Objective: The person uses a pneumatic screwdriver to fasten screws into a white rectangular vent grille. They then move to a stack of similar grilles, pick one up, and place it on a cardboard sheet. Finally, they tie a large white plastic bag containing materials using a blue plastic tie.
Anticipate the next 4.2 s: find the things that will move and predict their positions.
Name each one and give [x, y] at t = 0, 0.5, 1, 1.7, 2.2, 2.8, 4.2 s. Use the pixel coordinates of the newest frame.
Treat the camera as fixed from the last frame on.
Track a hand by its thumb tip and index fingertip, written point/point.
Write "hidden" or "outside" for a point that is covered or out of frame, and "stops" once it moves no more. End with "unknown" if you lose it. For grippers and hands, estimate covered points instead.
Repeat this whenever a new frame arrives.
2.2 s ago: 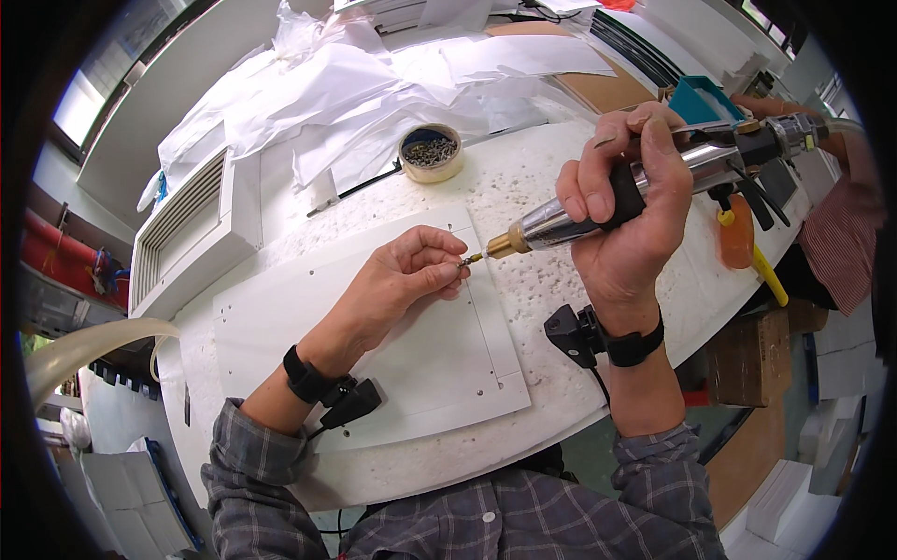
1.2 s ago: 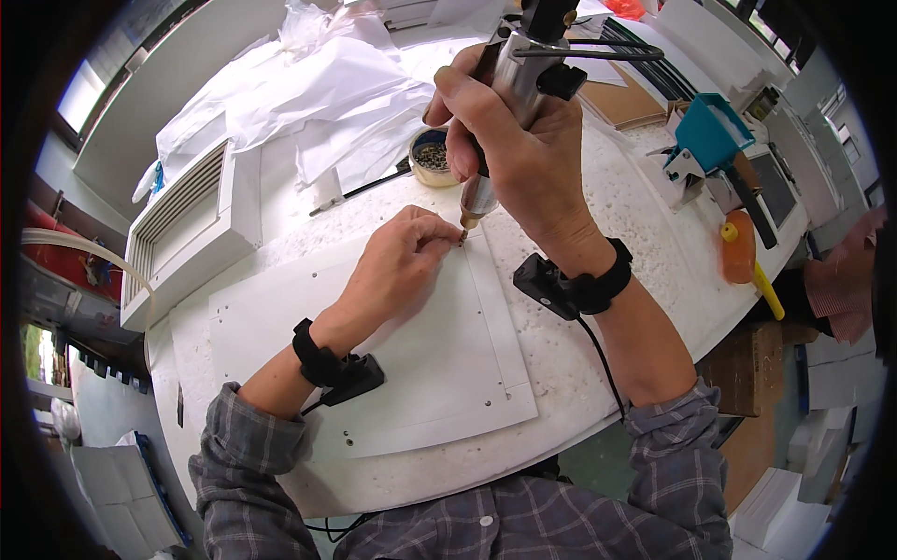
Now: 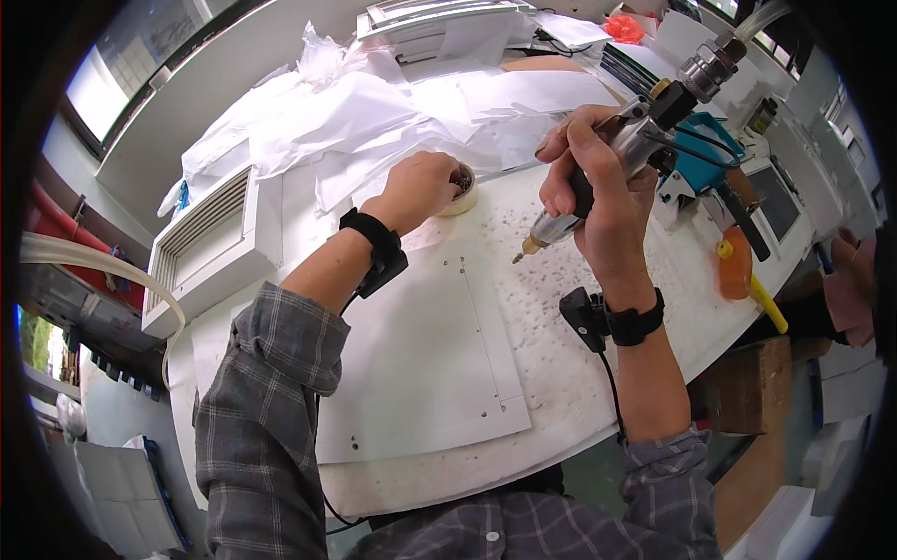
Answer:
silver pneumatic screwdriver: [617, 157] [628, 189] [645, 222] [625, 254] [621, 248] [539, 220] [631, 207]
small metal screw: hidden hidden hidden [454, 316] [461, 320] [480, 327] [482, 329]
left hand: [454, 184]/[453, 175] [449, 173]/[445, 166] [443, 303]/[439, 302] [436, 308]/[452, 322] [446, 316]/[458, 325] [465, 334]/[479, 324] [457, 185]/[457, 180]
right hand: [575, 128]/[565, 131] [600, 155]/[588, 160] [646, 169]/[614, 177] [655, 201]/[618, 201] [633, 191]/[599, 200] [463, 202]/[469, 232] [616, 165]/[599, 172]

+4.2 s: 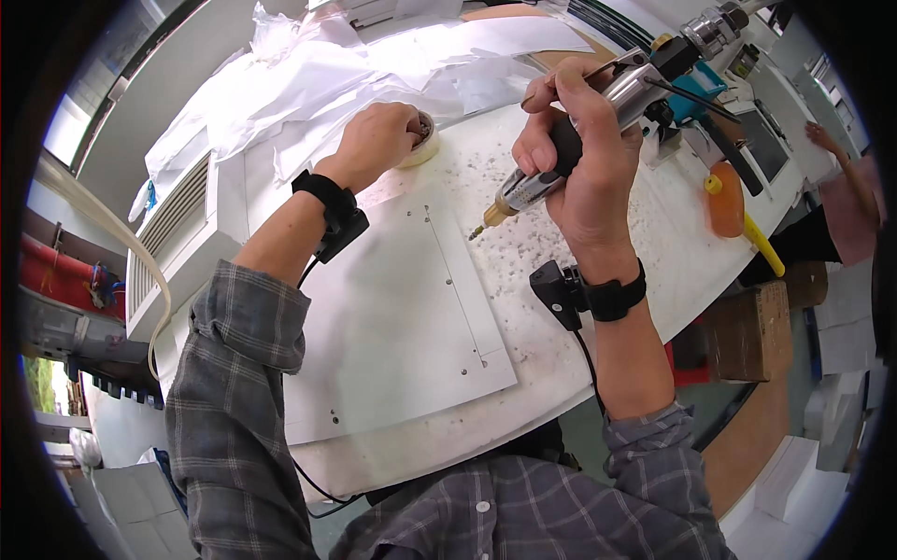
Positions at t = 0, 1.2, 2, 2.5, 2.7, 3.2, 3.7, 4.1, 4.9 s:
silver pneumatic screwdriver: [596, 123] [584, 174] [535, 215] [520, 251] [513, 253] [497, 246] [480, 242] [171, 302] [245, 250]
small metal screw: hidden [434, 306] [448, 354] [463, 360] [463, 361] [468, 357] [474, 355] hidden hidden
left hand: [413, 138]/[413, 132] [408, 318]/[413, 297] [445, 353]/[451, 324] [438, 348]/[449, 321] [440, 346]/[449, 320] [436, 344]/[444, 318] [436, 360]/[442, 336] [365, 467]/[365, 446] [278, 473]/[276, 463]
right hand: [570, 77]/[553, 89] [589, 106]/[549, 121] [437, 192]/[443, 200] [391, 277]/[413, 272] [389, 281]/[410, 276] [387, 287]/[419, 286] [352, 278]/[387, 266] [178, 346]/[183, 307] [247, 273]/[248, 246]

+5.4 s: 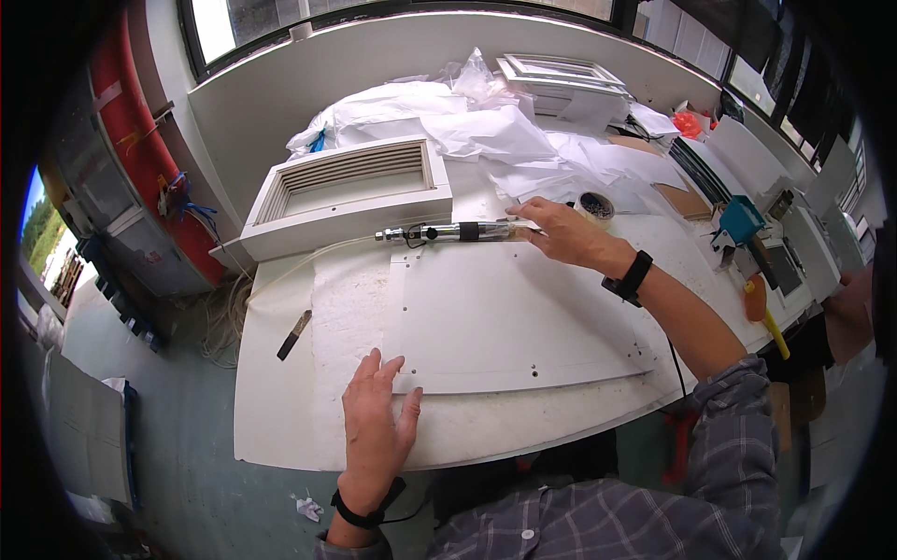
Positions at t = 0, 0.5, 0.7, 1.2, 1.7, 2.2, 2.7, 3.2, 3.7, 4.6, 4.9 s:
white framed mirror panel: [516, 311] [522, 317] [532, 332] [548, 380] [683, 440] [715, 506] [716, 536] outside hidden outside outside
left hand: [411, 395]/[396, 362] [416, 412]/[398, 379] [424, 437]/[409, 406] [406, 469]/[392, 434] [614, 470]/[601, 420] [698, 446]/[685, 433] [706, 497]/[697, 507] [754, 557]/[753, 552] outside outside outside
right hand: [521, 238]/[511, 215] [632, 343]/[645, 315] [641, 363]/[655, 337] [666, 401]/[665, 399] [701, 513]/[691, 506] outside outside unknown

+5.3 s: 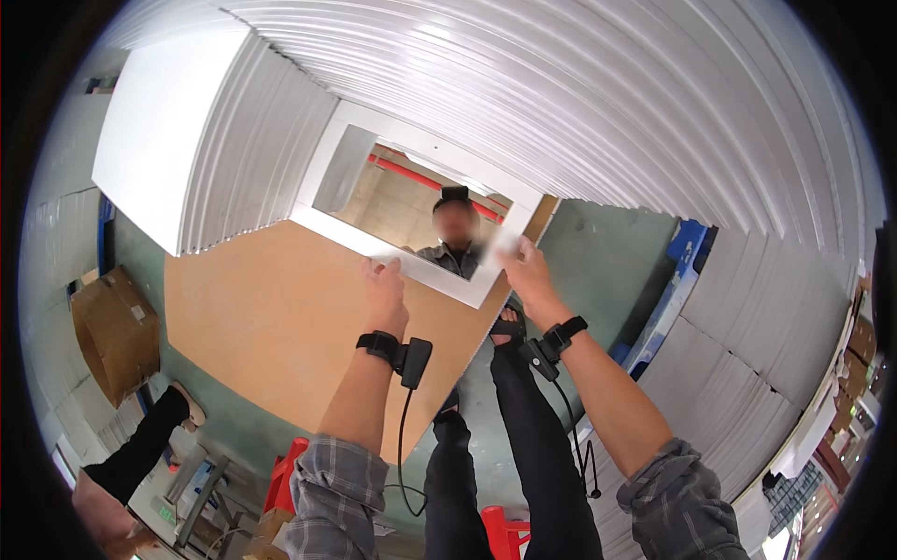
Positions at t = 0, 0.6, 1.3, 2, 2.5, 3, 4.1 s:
small white sheet: [801, 428] [801, 428] [801, 428] [796, 443] [814, 473] [637, 433] [408, 202]
left hand: [401, 255]/[386, 246] [405, 300]/[395, 288] [788, 501]/[806, 473] [812, 428]/[825, 414] [810, 483]/[813, 469] [594, 465]/[581, 446] [394, 227]/[365, 228]
right hand: [504, 247]/[515, 241] [518, 295]/[522, 290] [741, 524]/[739, 503] [780, 469]/[771, 464] [769, 510]/[769, 501] [673, 501]/[669, 486] [585, 456]/[582, 448]

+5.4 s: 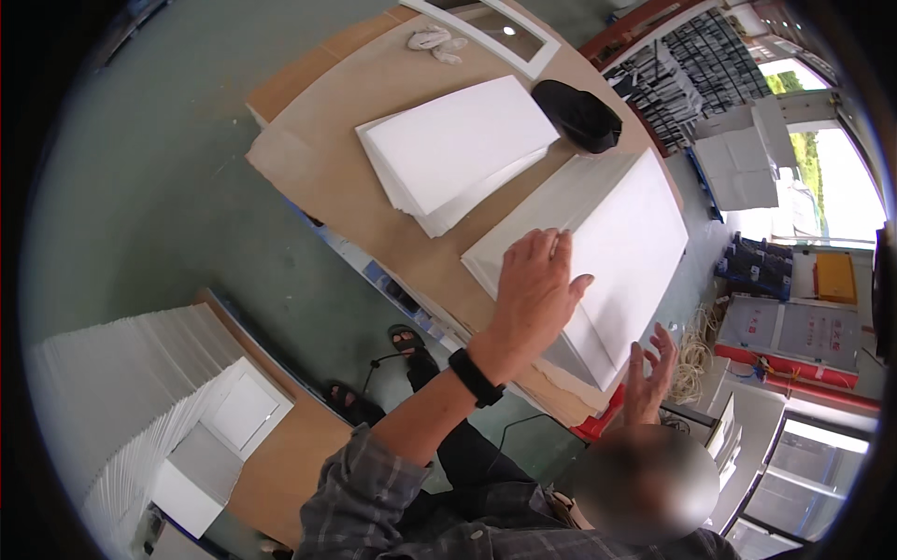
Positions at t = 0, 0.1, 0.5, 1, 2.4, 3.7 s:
large white sheet: [624, 266] [624, 266] [627, 268] [609, 266] [255, 405] [243, 408]
left hand: [585, 278]/[569, 233] [599, 281]/[583, 240] [602, 271]/[604, 249] [535, 351]/[510, 293] [274, 423]/[282, 425] [313, 436]/[307, 429]
right hand: [638, 348]/[658, 327] [658, 345]/[668, 331] [654, 342]/[650, 331] [674, 339]/[681, 311] [376, 370]/[378, 361] [270, 401]/[260, 374]

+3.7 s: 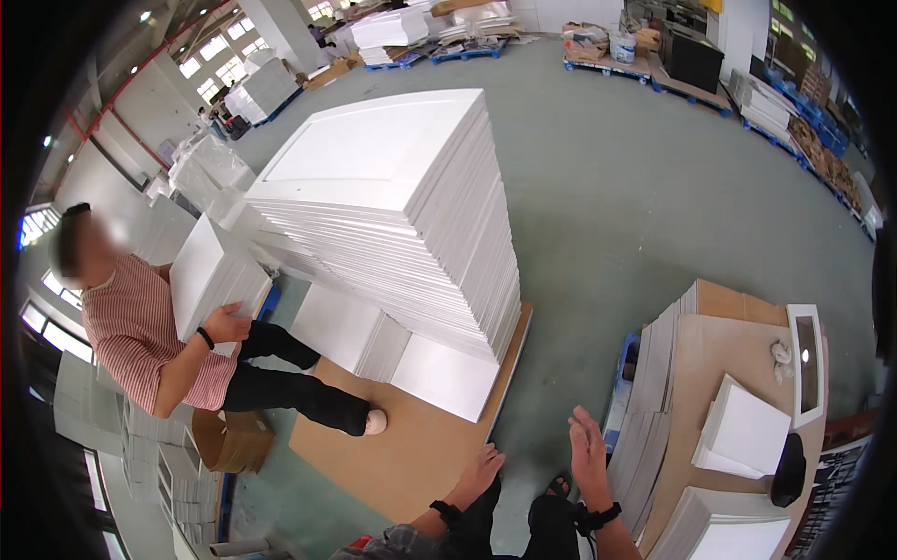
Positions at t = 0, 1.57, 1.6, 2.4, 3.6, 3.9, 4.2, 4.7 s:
left hand: [501, 457]/[495, 448] [473, 473]/[476, 476] [475, 474]/[477, 478] [457, 509]/[462, 506] outside outside outside outside
right hand: [577, 429]/[581, 412] [570, 269]/[569, 277] [573, 274]/[573, 282] [522, 373]/[529, 373] outside outside outside outside

